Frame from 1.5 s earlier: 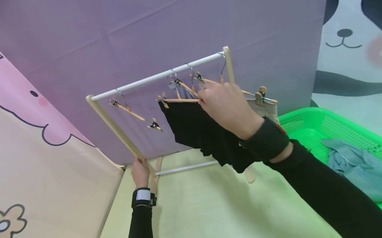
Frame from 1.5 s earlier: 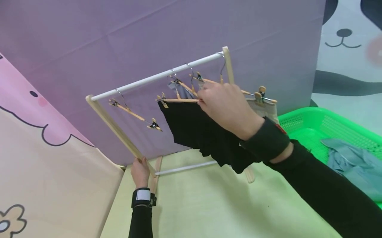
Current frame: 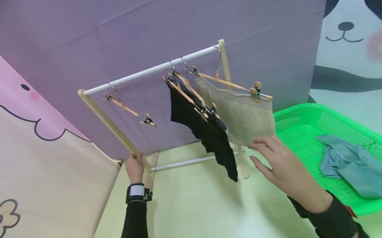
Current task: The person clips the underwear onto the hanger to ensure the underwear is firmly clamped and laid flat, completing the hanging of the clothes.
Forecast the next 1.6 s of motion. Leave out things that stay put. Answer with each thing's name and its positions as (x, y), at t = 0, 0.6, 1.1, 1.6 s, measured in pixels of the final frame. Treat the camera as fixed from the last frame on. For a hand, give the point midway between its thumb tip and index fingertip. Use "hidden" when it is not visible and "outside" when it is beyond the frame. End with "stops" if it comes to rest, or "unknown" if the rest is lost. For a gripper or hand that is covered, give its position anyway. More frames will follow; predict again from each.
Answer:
left hand: (140, 154) (154, 171) (177, 169) (204, 154)
right hand: (251, 153) (264, 153) (276, 147) (300, 140)

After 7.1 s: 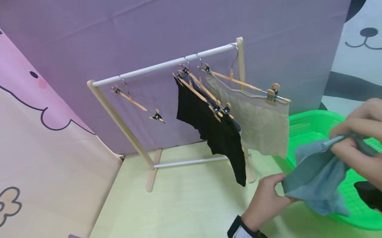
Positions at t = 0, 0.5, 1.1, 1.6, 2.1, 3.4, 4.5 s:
teal underwear: (321, 175) (323, 187) (281, 195) (266, 203) (234, 223) (214, 214) (205, 217)
left hand: (299, 190) (283, 209) (233, 202) (199, 210) (167, 227) (183, 190) (142, 148)

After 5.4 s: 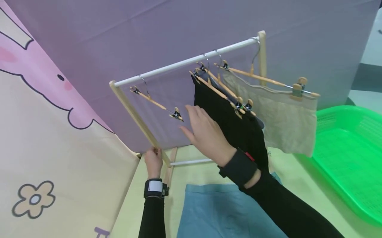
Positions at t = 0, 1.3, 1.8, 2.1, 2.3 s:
wooden clip hanger: (152, 100) (156, 103) (182, 130) (195, 141) (202, 146)
right hand: (184, 118) (185, 117) (208, 140) (220, 150) (226, 154)

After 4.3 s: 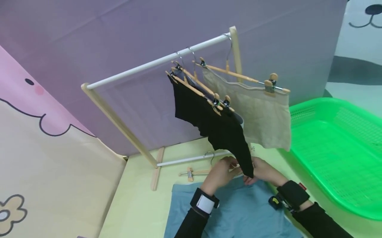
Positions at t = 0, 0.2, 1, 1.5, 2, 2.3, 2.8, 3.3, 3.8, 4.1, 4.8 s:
teal underwear: (230, 212) (230, 211) (235, 209) (235, 208) (235, 206) (235, 206) (234, 206) (232, 207) (227, 209) (221, 213) (217, 209)
wooden clip hanger: (205, 173) (203, 173) (202, 174) (202, 173) (200, 175) (200, 175) (192, 177) (212, 173) (211, 174) (206, 174) (217, 174)
left hand: (241, 168) (239, 163) (241, 166) (239, 166) (238, 164) (238, 165) (236, 165) (203, 163) (188, 174) (182, 181) (183, 183)
right hand: (241, 169) (242, 168) (252, 171) (251, 175) (248, 169) (248, 167) (251, 169) (254, 165) (239, 176) (214, 182) (189, 181)

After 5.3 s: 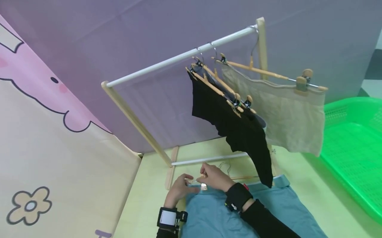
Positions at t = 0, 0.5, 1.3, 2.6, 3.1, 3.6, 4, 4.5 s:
wooden clip hanger: (236, 178) (237, 177) (235, 175) (227, 178) (225, 179) (223, 182) (222, 185) (219, 188)
left hand: (198, 184) (200, 185) (200, 183) (197, 179) (193, 182) (191, 186) (190, 186) (165, 157)
right hand: (201, 178) (201, 177) (199, 172) (232, 169) (253, 175) unknown

